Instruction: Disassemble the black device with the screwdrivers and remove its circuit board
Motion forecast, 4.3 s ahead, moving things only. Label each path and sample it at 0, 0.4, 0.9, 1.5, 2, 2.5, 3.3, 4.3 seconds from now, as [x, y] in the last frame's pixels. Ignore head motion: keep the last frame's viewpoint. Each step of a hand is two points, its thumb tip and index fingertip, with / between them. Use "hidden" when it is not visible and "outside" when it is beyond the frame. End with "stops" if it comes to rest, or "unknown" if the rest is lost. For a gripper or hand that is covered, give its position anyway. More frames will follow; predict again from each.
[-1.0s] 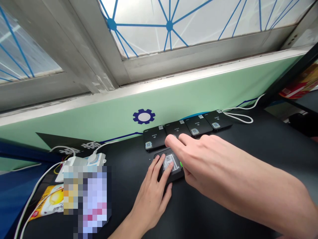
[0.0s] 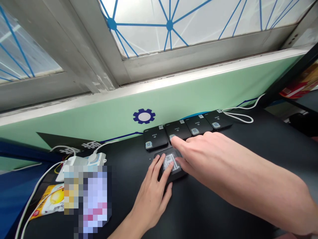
black screwdriver with bright green cap: [182, 163] [183, 163] [181, 165] [184, 158] [179, 161] [174, 164] [188, 152] [186, 152]
left hand: [167, 181]/[174, 163] [167, 181]/[174, 163] [167, 182]/[173, 162] [167, 181]/[173, 163] [169, 183]/[170, 166] [159, 174]/[166, 173] [144, 158]/[140, 152] [148, 161]/[146, 157]
right hand: [199, 163]/[175, 147] [193, 169]/[173, 152] [199, 171]/[170, 156] [195, 160]/[191, 164] [189, 165]/[192, 174] [184, 165]/[188, 177] [192, 157]/[188, 155] [193, 155]/[200, 165]

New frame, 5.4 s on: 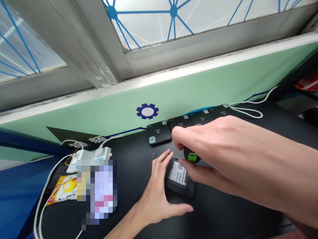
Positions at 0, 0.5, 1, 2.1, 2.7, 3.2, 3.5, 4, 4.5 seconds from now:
black device with white label: [180, 177] [181, 178] [184, 178] [176, 182] [175, 178] [180, 186] [180, 185] [178, 186] [181, 190]
black screwdriver with bright green cap: [191, 155] [187, 152] [174, 149] [162, 155] [160, 147] [173, 156] [174, 156] [174, 159] [171, 155]
left hand: [188, 205]/[172, 153] [182, 199]/[169, 153] [180, 202]/[171, 154] [172, 192]/[173, 162] [169, 192]/[172, 157] [176, 201]/[179, 162] [175, 201]/[177, 159] [175, 201]/[179, 161] [174, 202]/[180, 163]
right hand: [189, 156]/[195, 162] [185, 153]/[192, 159] [171, 154]/[180, 156] [152, 162]/[162, 156] [150, 173]/[154, 148] [163, 175]/[174, 162] [166, 169]/[168, 164] [161, 173]/[173, 161] [164, 168]/[171, 161]

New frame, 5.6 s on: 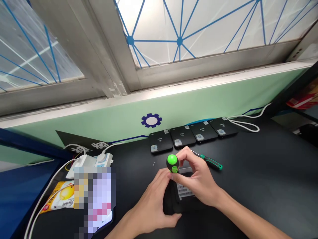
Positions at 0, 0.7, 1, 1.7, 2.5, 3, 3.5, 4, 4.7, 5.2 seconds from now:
left hand: [176, 214]/[182, 175] [177, 214]/[181, 170] [176, 213]/[181, 171] [177, 213]/[181, 177] [177, 213]/[182, 171] [177, 214]/[182, 178] [177, 213]/[183, 174] [177, 214]/[177, 167] [177, 215]/[180, 175] [176, 215]/[180, 172]
right hand: [168, 174]/[174, 168] [172, 172]/[169, 169] [169, 175]/[169, 166] [171, 175]/[169, 171] [170, 175]/[167, 173] [169, 182]/[169, 166] [168, 177]/[173, 172] [170, 174]/[162, 164] [168, 174]/[170, 171] [166, 185]/[166, 169]

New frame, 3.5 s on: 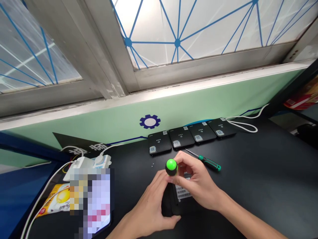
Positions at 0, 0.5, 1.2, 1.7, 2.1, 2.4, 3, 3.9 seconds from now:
left hand: [176, 215]/[181, 176] [176, 217]/[176, 169] [175, 218]/[178, 177] [174, 218]/[179, 174] [174, 218]/[179, 176] [174, 218]/[176, 171] [175, 217]/[181, 175] [175, 217]/[180, 176]
right hand: [166, 179]/[171, 174] [168, 176]/[160, 167] [166, 176]/[168, 173] [164, 188]/[164, 171] [166, 177]/[171, 175] [168, 178]/[161, 175] [165, 179]/[173, 177] [169, 181]/[166, 166]

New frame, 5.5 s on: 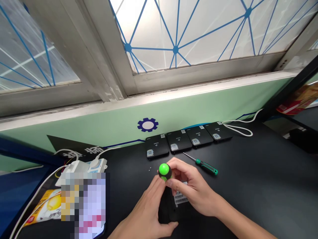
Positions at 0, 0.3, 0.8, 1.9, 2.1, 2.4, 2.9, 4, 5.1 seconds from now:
black screwdriver with bright green cap: [164, 172] [165, 179] [169, 169] [170, 167] [171, 168] stops
left hand: [172, 222]/[176, 184] [171, 223]/[177, 186] [172, 221]/[175, 176] [173, 223]/[172, 176] [173, 223]/[174, 178] [173, 222]/[174, 177] [175, 222]/[175, 176] [175, 222]/[174, 180] [174, 222]/[172, 177]
right hand: [165, 182]/[161, 178] [161, 200]/[162, 175] [164, 184]/[167, 177] [167, 178]/[166, 172] [164, 184]/[166, 172] [166, 181]/[167, 174] [167, 184]/[166, 173] [168, 180]/[168, 167] [167, 184]/[167, 170]

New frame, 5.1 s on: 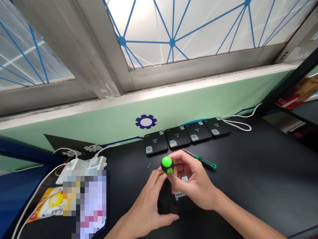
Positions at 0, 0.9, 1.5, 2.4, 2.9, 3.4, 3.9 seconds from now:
right hand: [164, 179]/[165, 166] [163, 174]/[165, 169] [165, 182]/[164, 168] [164, 178]/[165, 165] [164, 175]/[161, 166] [160, 186]/[172, 170] [165, 174]/[158, 165]

